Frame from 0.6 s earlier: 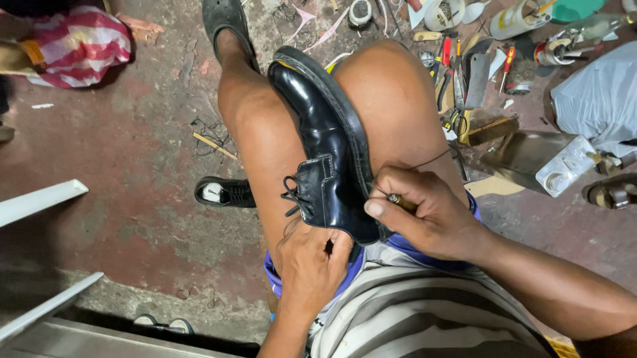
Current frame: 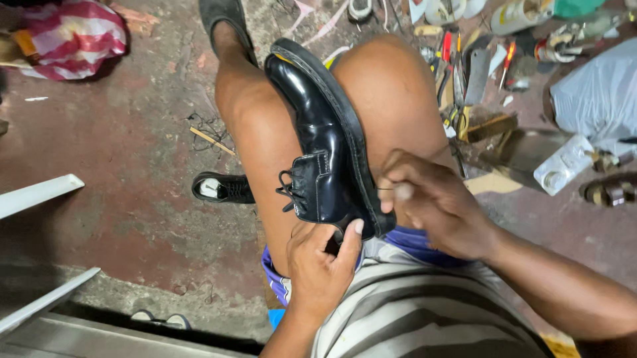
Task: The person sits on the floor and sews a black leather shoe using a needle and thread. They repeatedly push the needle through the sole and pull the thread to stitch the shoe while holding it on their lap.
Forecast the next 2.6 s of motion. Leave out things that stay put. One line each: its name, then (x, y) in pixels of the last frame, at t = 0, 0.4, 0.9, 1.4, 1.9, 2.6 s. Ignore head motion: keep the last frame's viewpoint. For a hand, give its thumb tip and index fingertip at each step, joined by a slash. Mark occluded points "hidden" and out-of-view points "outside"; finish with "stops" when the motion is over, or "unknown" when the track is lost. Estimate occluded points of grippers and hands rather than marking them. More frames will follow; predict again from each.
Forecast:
black leather shoe: (324, 142) (329, 148) (326, 145) (328, 141) (333, 145) (341, 141)
stitching awl needle: (400, 190) (394, 204) (389, 203) (384, 202) (379, 201) (386, 201)
black sewing thread: (297, 229) (300, 230) (300, 226) (303, 224) (309, 232) (298, 244)
left hand: (358, 226)/(341, 242) (362, 223)/(348, 245) (368, 221)/(355, 243) (362, 219)/(353, 240) (367, 221)/(352, 242) (268, 259)/(280, 257)
right hand: (393, 193)/(390, 194) (432, 220)/(408, 196) (414, 231)/(386, 194) (400, 226)/(380, 195) (409, 216)/(397, 206) (399, 206)/(403, 202)

